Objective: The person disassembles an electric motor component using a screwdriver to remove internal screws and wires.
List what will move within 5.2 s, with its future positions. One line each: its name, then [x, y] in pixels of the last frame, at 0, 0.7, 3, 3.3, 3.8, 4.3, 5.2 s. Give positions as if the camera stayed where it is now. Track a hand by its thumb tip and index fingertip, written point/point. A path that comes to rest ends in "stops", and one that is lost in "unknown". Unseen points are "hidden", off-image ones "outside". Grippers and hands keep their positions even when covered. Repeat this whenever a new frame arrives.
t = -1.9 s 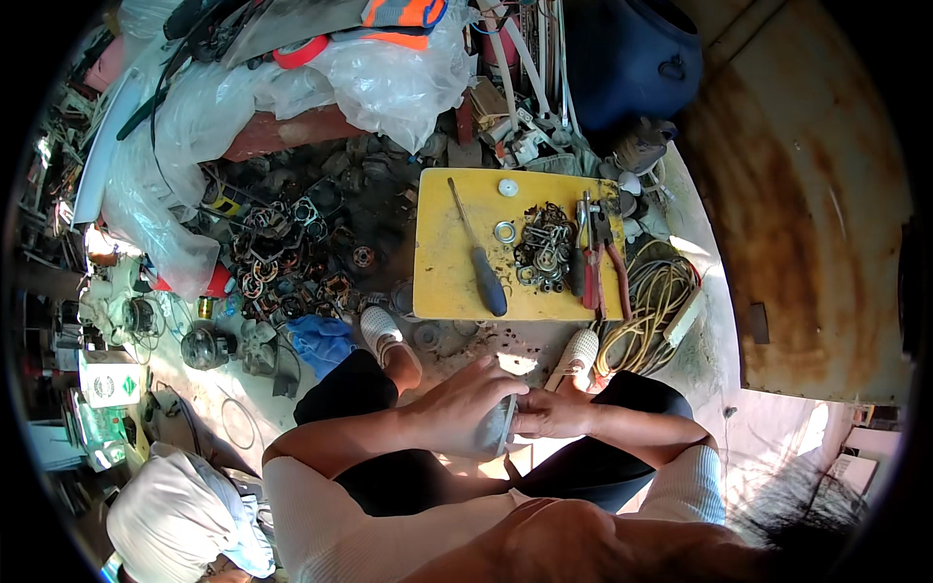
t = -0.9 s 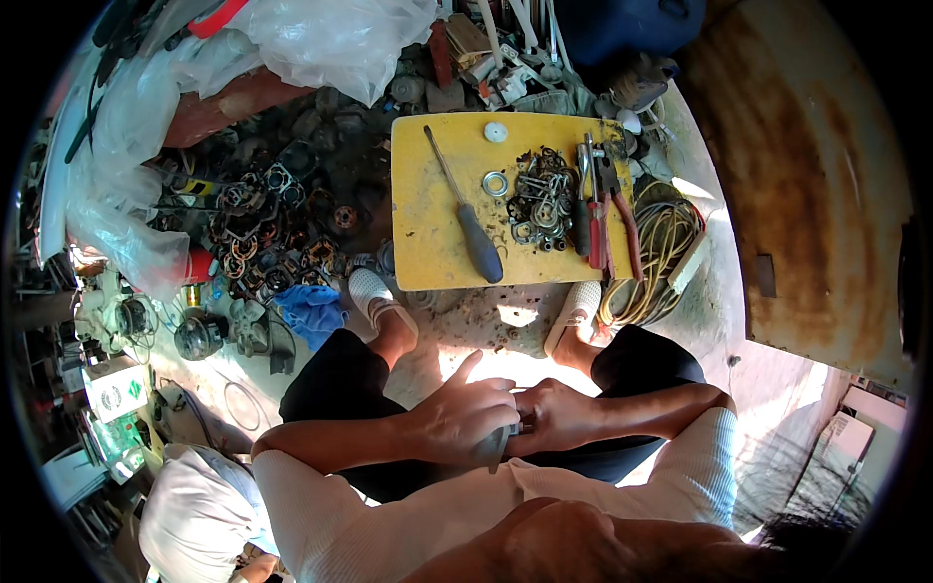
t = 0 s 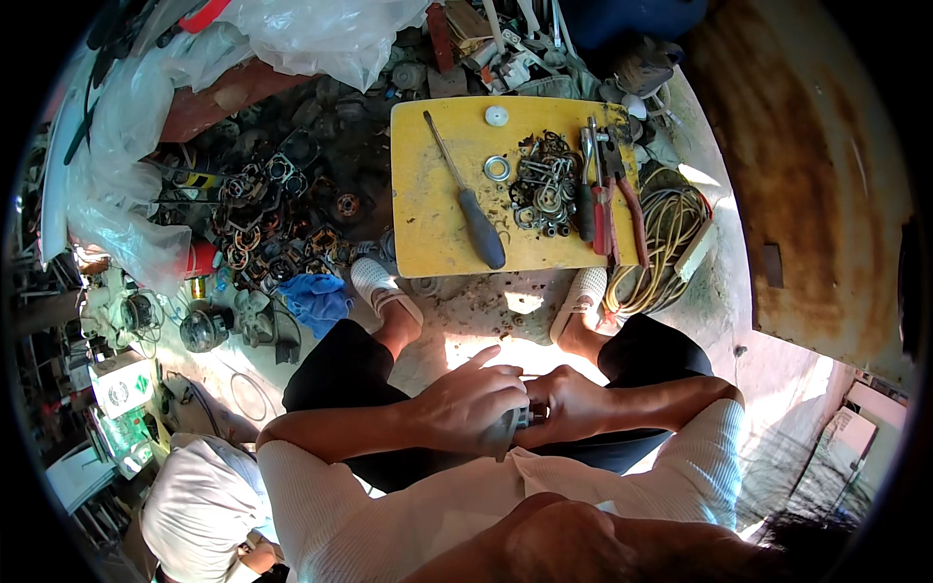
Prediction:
grey metal motor end cover: [500, 430] [499, 429] [256, 198] [297, 190] [314, 187] [319, 190] [360, 178]
motor rotor with shaft: [535, 411] [535, 410] outside outside outside hidden hidden
screwdriver with dark blue handle: [466, 197] [466, 197] [466, 197] [466, 197] [475, 178] [466, 225] [492, 232]
small metal retaining ring: hidden hidden [256, 198] [276, 194] [312, 187] [317, 189] [356, 177]
left hand: [510, 436]/[518, 408] [507, 437]/[520, 404] [202, 214]/[251, 153] [250, 178]/[294, 147] [250, 170]/[310, 141] [256, 166]/[326, 143] [281, 156]/[374, 125]
right hand: [512, 440]/[513, 416] [513, 437]/[509, 418] outside [352, 51]/[368, 22] [482, 207]/[503, 190] [489, 254]/[471, 229] [527, 257]/[507, 235]

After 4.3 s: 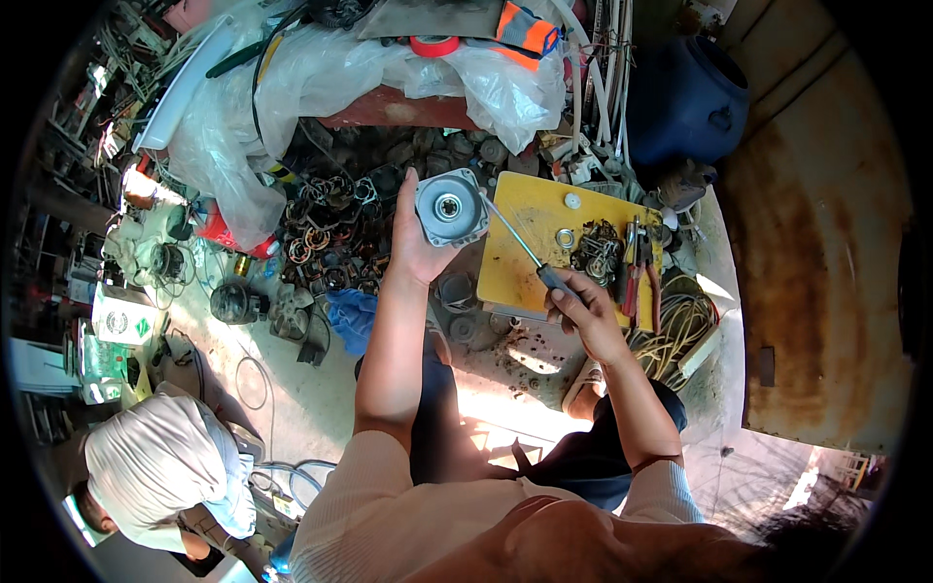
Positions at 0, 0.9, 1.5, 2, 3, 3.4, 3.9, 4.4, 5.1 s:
grey metal motor end cover: [450, 208] [487, 210] [493, 218] [497, 220] [497, 215] [490, 218] [492, 212] [497, 211] [479, 213]
screwdriver with dark blue handle: [542, 268] [558, 279] [553, 291] [548, 294] [539, 290] [541, 285] [539, 294] [538, 288] [551, 278]
small metal retaining ring: [449, 207] [484, 209] [490, 215] [494, 219] [494, 213] [484, 218] [490, 211] [494, 212] [477, 214]
left hand: [408, 171]/[468, 177] [441, 171]/[504, 178] [467, 181]/[509, 178] [474, 186]/[513, 185] [468, 184]/[511, 180] [463, 189]/[498, 188] [454, 183]/[507, 174] [466, 182]/[513, 178] [443, 184]/[487, 187]
right hand: [557, 290]/[544, 273] [581, 299]/[567, 284] [582, 304]/[551, 293] [567, 307]/[547, 294] [543, 306]/[532, 308] [544, 305]/[552, 289] [560, 294]/[527, 301] [550, 292]/[525, 299] [563, 297]/[568, 280]

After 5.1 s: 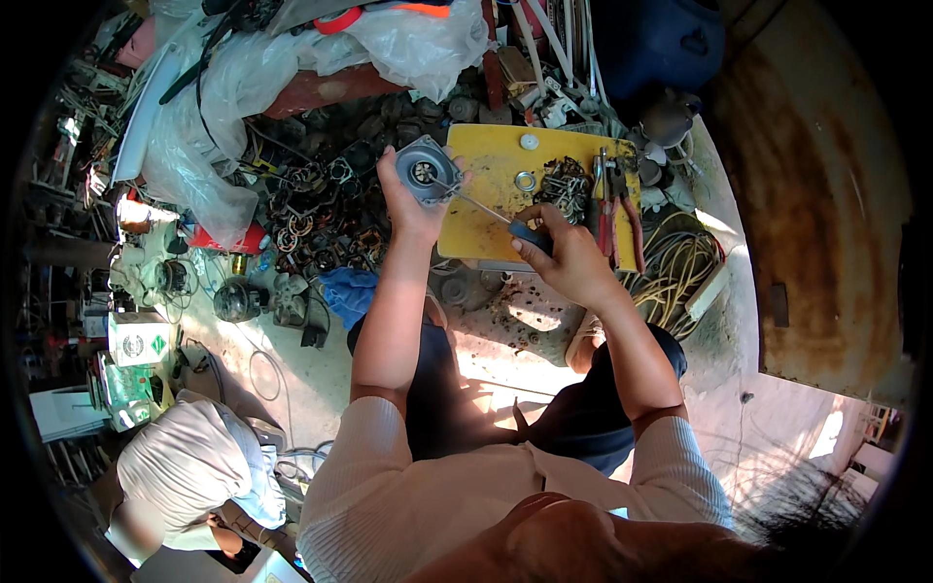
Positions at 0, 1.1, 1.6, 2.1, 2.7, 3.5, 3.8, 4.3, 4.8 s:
grey metal motor end cover: [426, 171] [518, 200] [519, 200] [517, 202] [510, 203] [489, 191] [485, 190] [502, 208] [500, 205]
screwdriver with dark blue handle: [509, 224] [641, 187] [624, 230] [560, 215] [577, 208] [577, 212] [570, 210] [564, 217] [575, 217]
small metal retaining ring: [424, 172] [517, 198] [516, 198] [519, 201] [531, 202] [528, 215] [523, 209] [528, 212] [543, 201]
left hand: [384, 149]/[430, 143] [493, 155]/[544, 174] [496, 158]/[542, 166] [498, 166]/[539, 170] [485, 160]/[522, 168] [456, 153]/[500, 155] [445, 154]/[495, 156] [479, 162]/[518, 171] [479, 161]/[519, 169]
right hand: [521, 243]/[526, 224] [680, 163]/[676, 167] [599, 189]/[597, 189] [528, 217]/[539, 208] [543, 204]/[547, 201] [538, 214]/[544, 210] [535, 209]/[538, 209] [546, 207]/[550, 201] [555, 208]/[561, 199]

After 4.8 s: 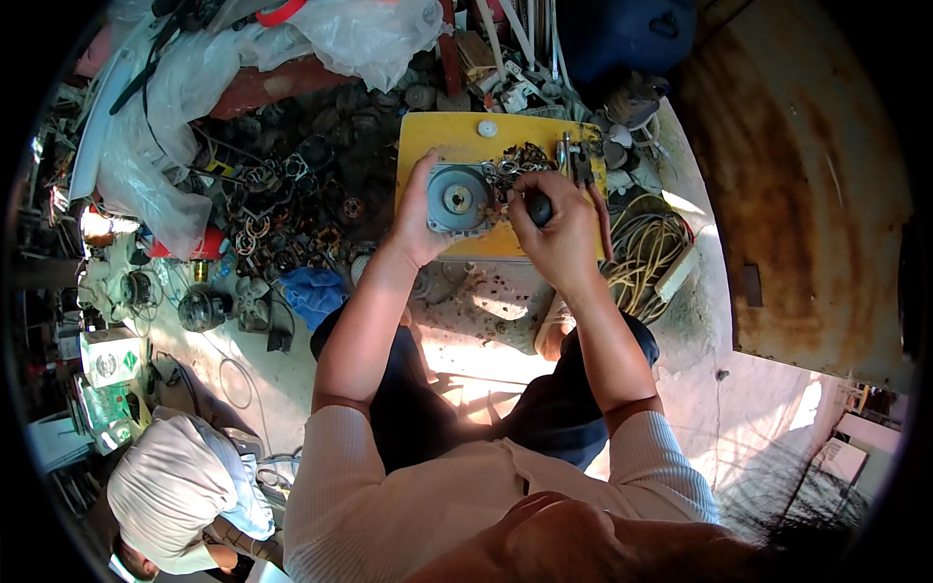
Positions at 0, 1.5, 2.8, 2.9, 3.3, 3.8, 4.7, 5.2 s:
grey metal motor end cover: [458, 198] [445, 180] [406, 174] [410, 184] [419, 188] stops
screwdriver with dark blue handle: [538, 208] [543, 209] [512, 197] [517, 208] [523, 210] [529, 214] [528, 197] [532, 213]
left hand: [433, 152]/[477, 158] [400, 149]/[451, 144] [356, 139]/[421, 133] [364, 142]/[421, 142] [383, 142]/[433, 141] [377, 141]/[428, 141] [371, 139]/[423, 139] [379, 141]/[430, 138]
right hand: [516, 199]/[522, 189] [574, 201]/[591, 195] [528, 211]/[554, 190] [536, 224]/[560, 202] [546, 224]/[570, 206] [548, 224]/[575, 207] [551, 211]/[577, 197] [556, 225]/[583, 208]

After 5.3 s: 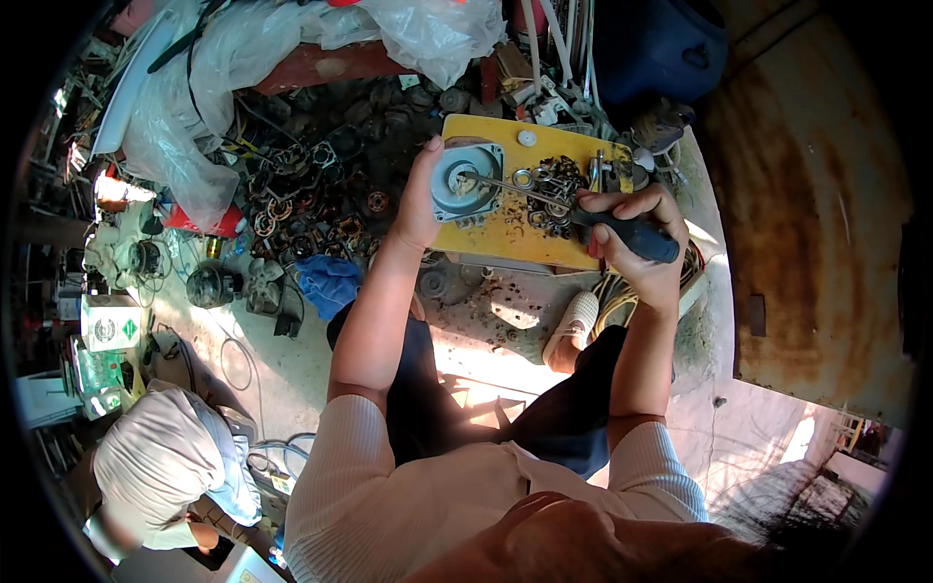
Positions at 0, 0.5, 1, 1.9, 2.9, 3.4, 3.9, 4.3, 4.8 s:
grey metal motor end cover: [465, 181] [473, 181] [479, 196] [465, 304] [474, 294] [475, 292] [465, 284] [471, 286] [477, 291]
screwdriver with dark blue handle: [574, 213] [581, 222] [578, 223] [625, 265] [587, 300] [605, 299] [601, 296] [590, 288] [595, 295]
left hand: [433, 138]/[481, 142] [465, 158]/[490, 154] [479, 179]/[496, 168] [487, 332]/[493, 307] [441, 261]/[475, 251] [436, 254]/[480, 249] [414, 254]/[466, 245] [414, 260]/[476, 246] [452, 273]/[468, 243]
right hand: [596, 227]/[622, 216] [601, 228]/[625, 219] [592, 230]/[616, 220] [645, 257]/[654, 248] [594, 302]/[613, 289] [619, 305]/[640, 292] [614, 298]/[633, 280] [606, 282]/[618, 266] [606, 290]/[621, 276]

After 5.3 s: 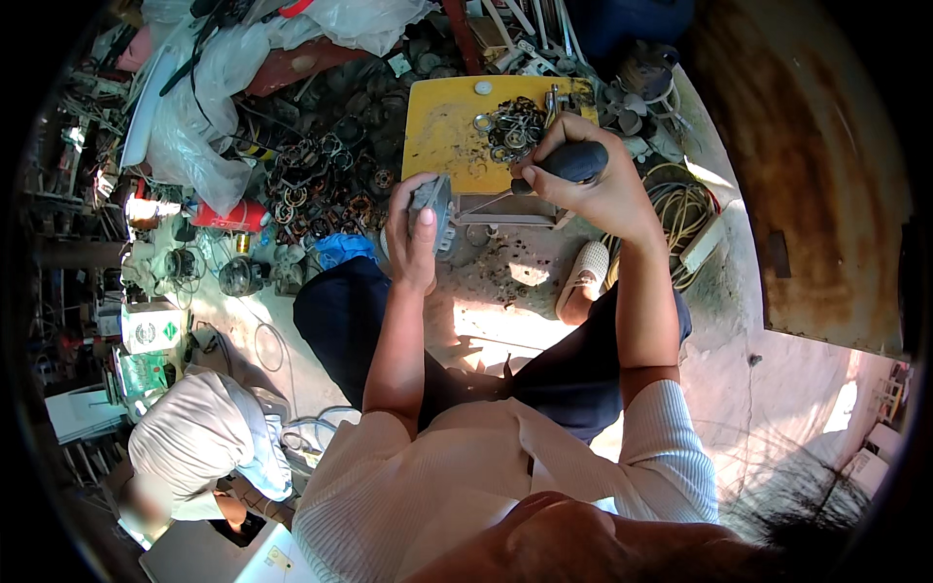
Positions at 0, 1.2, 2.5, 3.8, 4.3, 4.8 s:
grey metal motor end cover: [433, 214] [438, 218] [425, 255] [428, 208] stops
screwdriver with dark blue handle: [525, 184] [518, 186] [528, 215] [491, 234] [497, 246] [483, 269]
left hand: [428, 208]/[431, 178] [444, 211]/[442, 188] [415, 245]/[420, 248] [394, 192]/[391, 185] [434, 183]/[428, 179] [402, 209]/[399, 200]
right hand: [533, 173]/[548, 162] [515, 180]/[532, 169] [517, 233]/[526, 217] [483, 245]/[490, 233] [487, 255]/[496, 244] [481, 270]/[485, 259]

